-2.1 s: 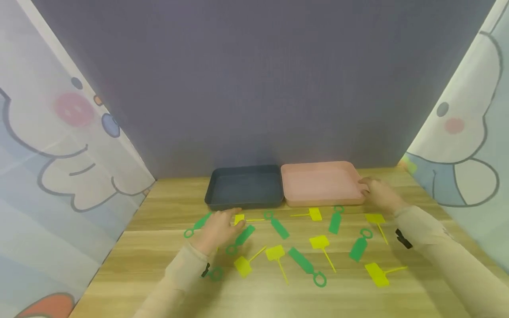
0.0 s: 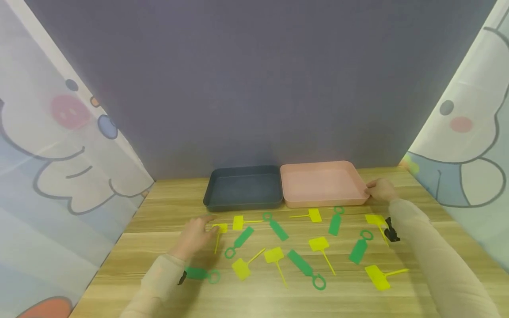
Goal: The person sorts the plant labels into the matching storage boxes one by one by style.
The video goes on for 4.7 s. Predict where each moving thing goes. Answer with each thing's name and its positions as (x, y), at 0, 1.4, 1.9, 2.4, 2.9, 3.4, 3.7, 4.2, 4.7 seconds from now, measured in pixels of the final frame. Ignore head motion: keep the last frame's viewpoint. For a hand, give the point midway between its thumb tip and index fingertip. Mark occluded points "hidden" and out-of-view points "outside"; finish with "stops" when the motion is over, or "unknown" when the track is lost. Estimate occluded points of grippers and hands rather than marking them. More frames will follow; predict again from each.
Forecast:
green ring-top plant label: hidden (203, 221) (204, 221) (204, 221) (201, 223) (197, 215) (206, 208) (230, 200) (260, 192)
left hand: (214, 227) (201, 227) (200, 227) (200, 228) (198, 228) (191, 221) (201, 213) (228, 205) (261, 196)

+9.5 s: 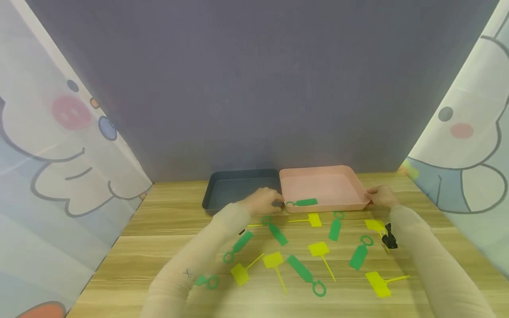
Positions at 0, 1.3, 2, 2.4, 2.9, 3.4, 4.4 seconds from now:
left hand: (283, 209) (224, 260) (189, 292) (187, 291) (191, 285) stops

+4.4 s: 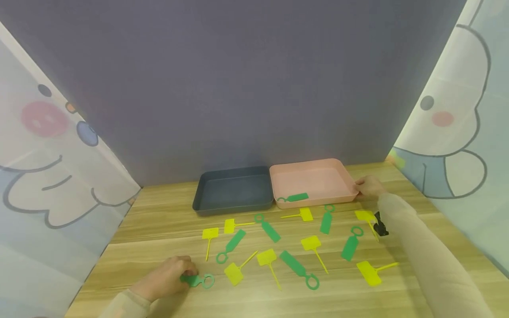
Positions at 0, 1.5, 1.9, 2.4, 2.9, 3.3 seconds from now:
green ring-top plant label: (196, 281) (262, 214) (281, 198) (297, 185) (295, 184) hidden
left hand: (188, 291) (257, 220) (279, 202) (296, 191) (296, 190) unknown

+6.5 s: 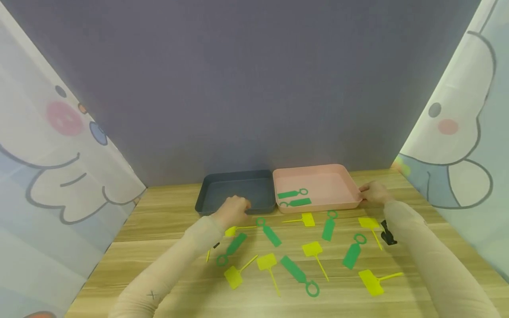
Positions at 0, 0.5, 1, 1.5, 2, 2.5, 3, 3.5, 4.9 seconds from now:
green ring-top plant label: (232, 248) (232, 248) (236, 243) (238, 243) (238, 244) (239, 244) (242, 241) (254, 221) (292, 200)
left hand: (250, 217) (238, 246) (235, 254) (236, 255) (237, 254) (237, 253) (240, 246) (253, 227) (294, 204)

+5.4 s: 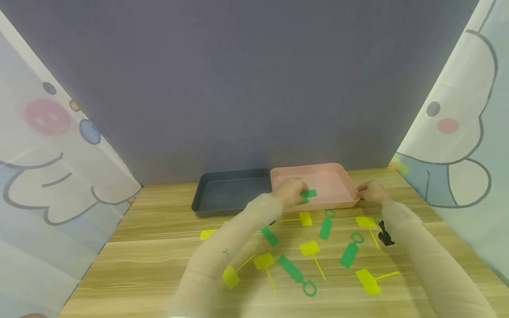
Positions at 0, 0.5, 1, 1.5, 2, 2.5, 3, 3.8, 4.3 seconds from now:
green ring-top plant label: (304, 194) (309, 191) (311, 195) stops

